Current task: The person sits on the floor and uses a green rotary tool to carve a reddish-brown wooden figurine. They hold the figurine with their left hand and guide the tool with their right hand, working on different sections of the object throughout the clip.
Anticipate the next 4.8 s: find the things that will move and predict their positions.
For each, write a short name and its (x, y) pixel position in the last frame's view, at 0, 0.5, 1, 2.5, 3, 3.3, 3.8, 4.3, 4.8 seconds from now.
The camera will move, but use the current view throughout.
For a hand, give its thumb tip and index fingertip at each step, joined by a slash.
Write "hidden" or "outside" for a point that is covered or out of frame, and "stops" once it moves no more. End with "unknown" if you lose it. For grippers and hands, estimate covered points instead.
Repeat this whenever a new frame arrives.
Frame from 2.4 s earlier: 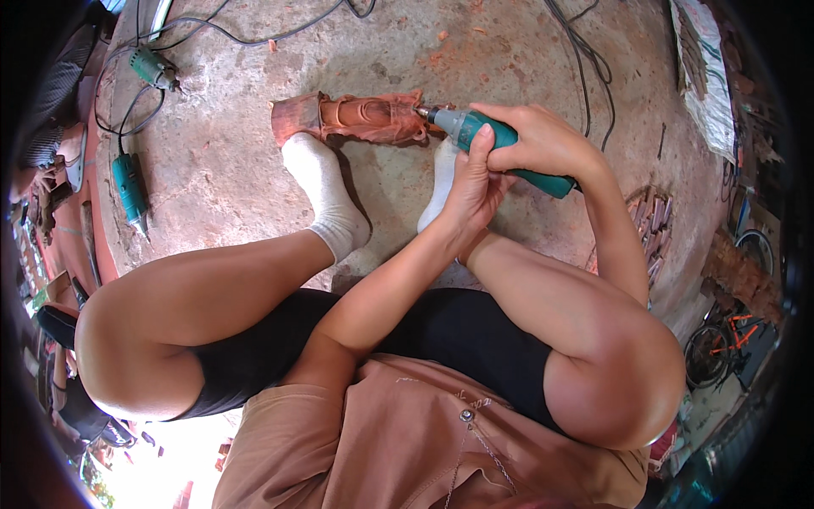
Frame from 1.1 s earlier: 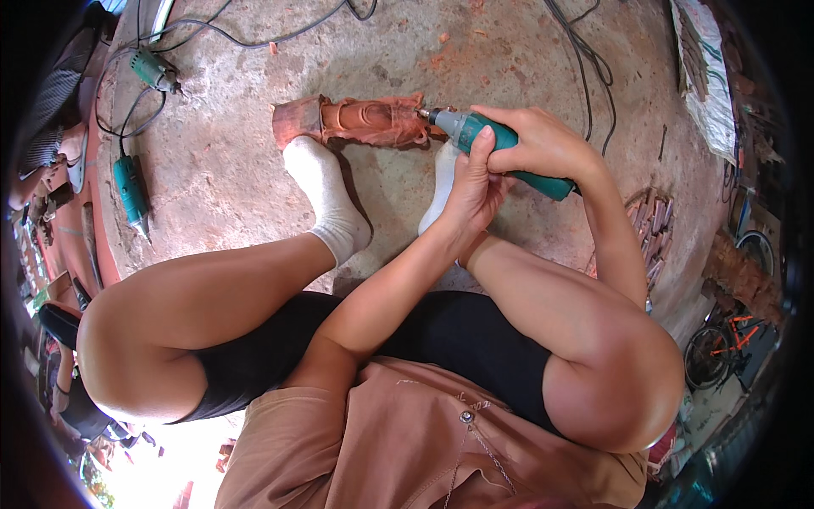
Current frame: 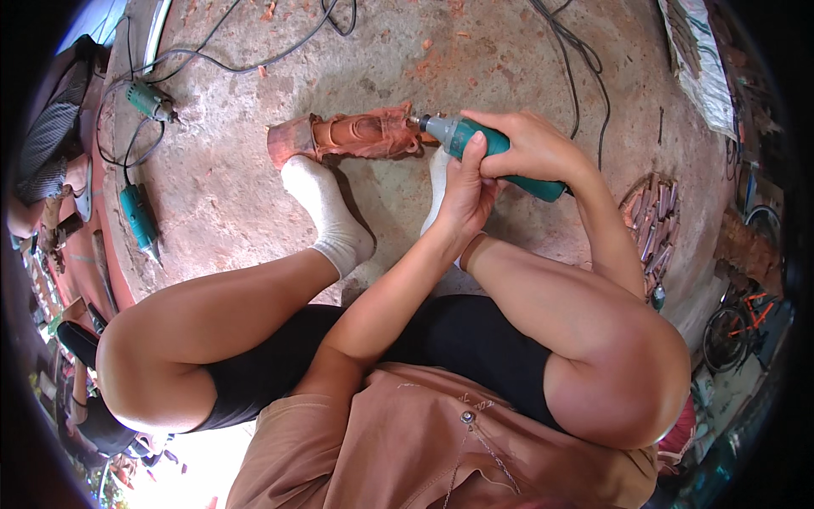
green rotary tool with grey nose: (491, 154) (489, 155) (490, 156) (476, 169) stops
left hand: (475, 132)/(491, 132) (472, 134)/(488, 132) (472, 133)/(488, 132) (478, 156)/(477, 159) (470, 153)/(473, 159) stops
right hand: (491, 170)/(471, 117) (489, 170)/(467, 116) (489, 170)/(467, 116) (479, 191)/(471, 135) stops

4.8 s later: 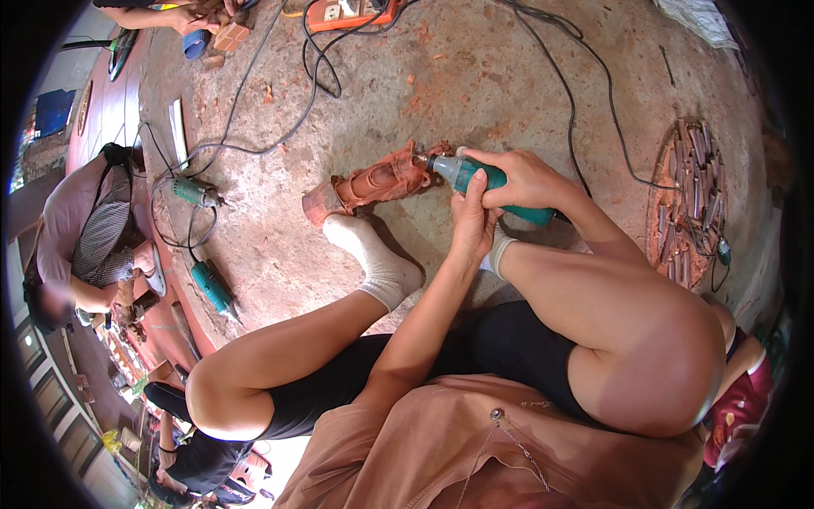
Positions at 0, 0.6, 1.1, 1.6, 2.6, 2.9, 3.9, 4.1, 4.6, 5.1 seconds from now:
green rotary tool with grey nose: (487, 187) (514, 165) (527, 163) (538, 156) (515, 208) (507, 215) (472, 254) (460, 259) (448, 264) (449, 263)
reddish-brown wooden figurine: (374, 181) (373, 184) (366, 180) (391, 174) (413, 210) (420, 209) (392, 220) stops
left hand: (476, 170)/(486, 170) (387, 199)/(378, 146) (390, 194)/(380, 148) (408, 144)/(359, 143) (408, 196)/(396, 182) (415, 195)/(403, 178) (467, 241)/(477, 223) (456, 244)/(464, 229) (430, 240)/(448, 232) (434, 237)/(450, 232)
right hand: (491, 204)/(471, 153) (506, 173)/(497, 134) (524, 166)/(514, 128) (534, 163)/(524, 120) (504, 221)/(496, 165) (497, 229)/(487, 174) (464, 268)/(464, 206) (450, 272)/(460, 210) (433, 275)/(449, 216) (434, 272)/(452, 216)

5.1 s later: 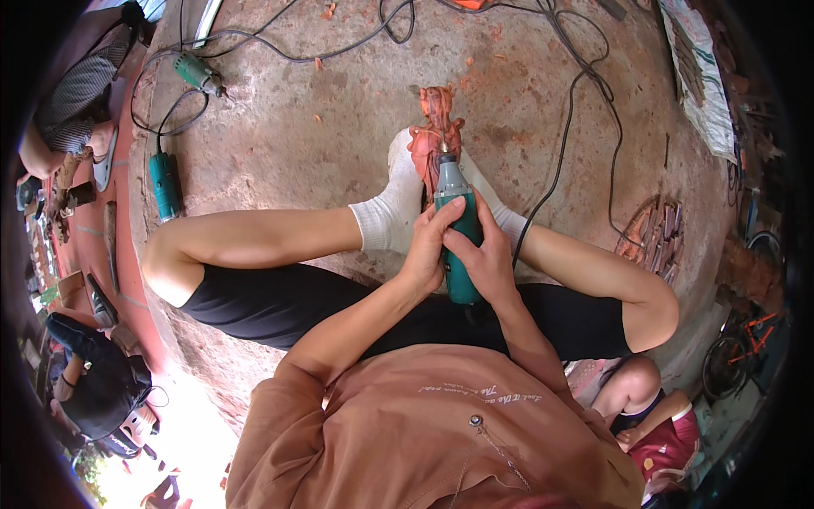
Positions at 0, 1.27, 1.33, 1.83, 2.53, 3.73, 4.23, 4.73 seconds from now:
left hand: (455, 199)/(465, 203) (452, 195)/(464, 196) (453, 195)/(465, 196) (443, 191)/(455, 191) (452, 190)/(460, 193) (444, 189)/(456, 188) (446, 190)/(457, 190) (456, 200)/(465, 200)

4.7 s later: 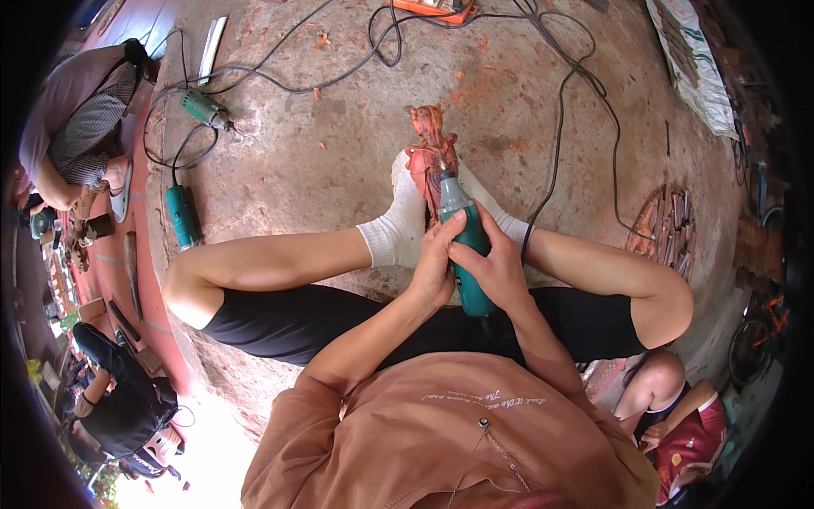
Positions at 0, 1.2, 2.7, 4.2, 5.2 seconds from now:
green rotary tool with grey nose: (466, 243) (464, 240) (466, 243) (452, 233) (485, 231)
right hand: (452, 248)/(475, 202) (451, 244)/(475, 200) (454, 246)/(476, 202) (441, 239)/(465, 192) (475, 234)/(488, 194)

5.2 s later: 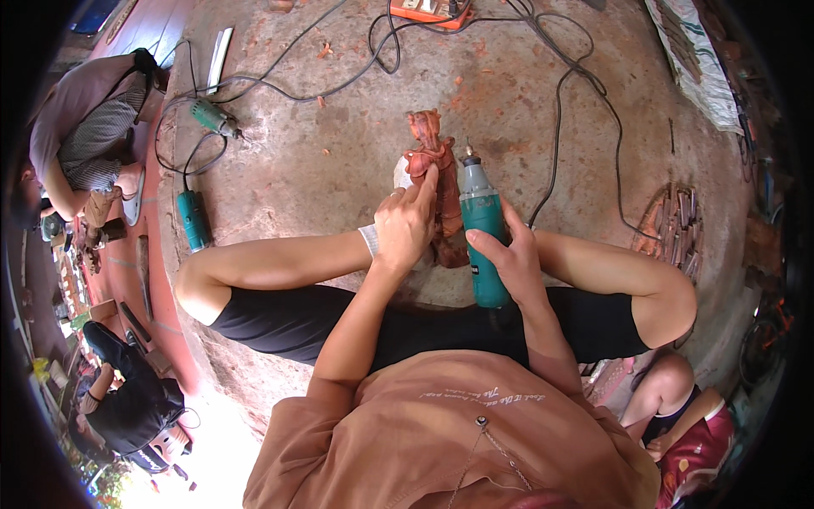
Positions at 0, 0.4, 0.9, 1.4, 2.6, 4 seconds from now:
green rotary tool with grey nose: (482, 232) (475, 237) (460, 241) (459, 239) (441, 232) (448, 234)
left hand: (430, 199)/(435, 164) (456, 205)/(455, 193) (464, 219)/(468, 216) (461, 216)/(467, 212) (438, 210)/(446, 208) (445, 208)/(456, 208)
right hand: (471, 234)/(486, 196) (462, 240)/(475, 199) (452, 244)/(472, 200) (449, 242)/(469, 199) (434, 238)/(453, 192) (438, 235)/(456, 193)

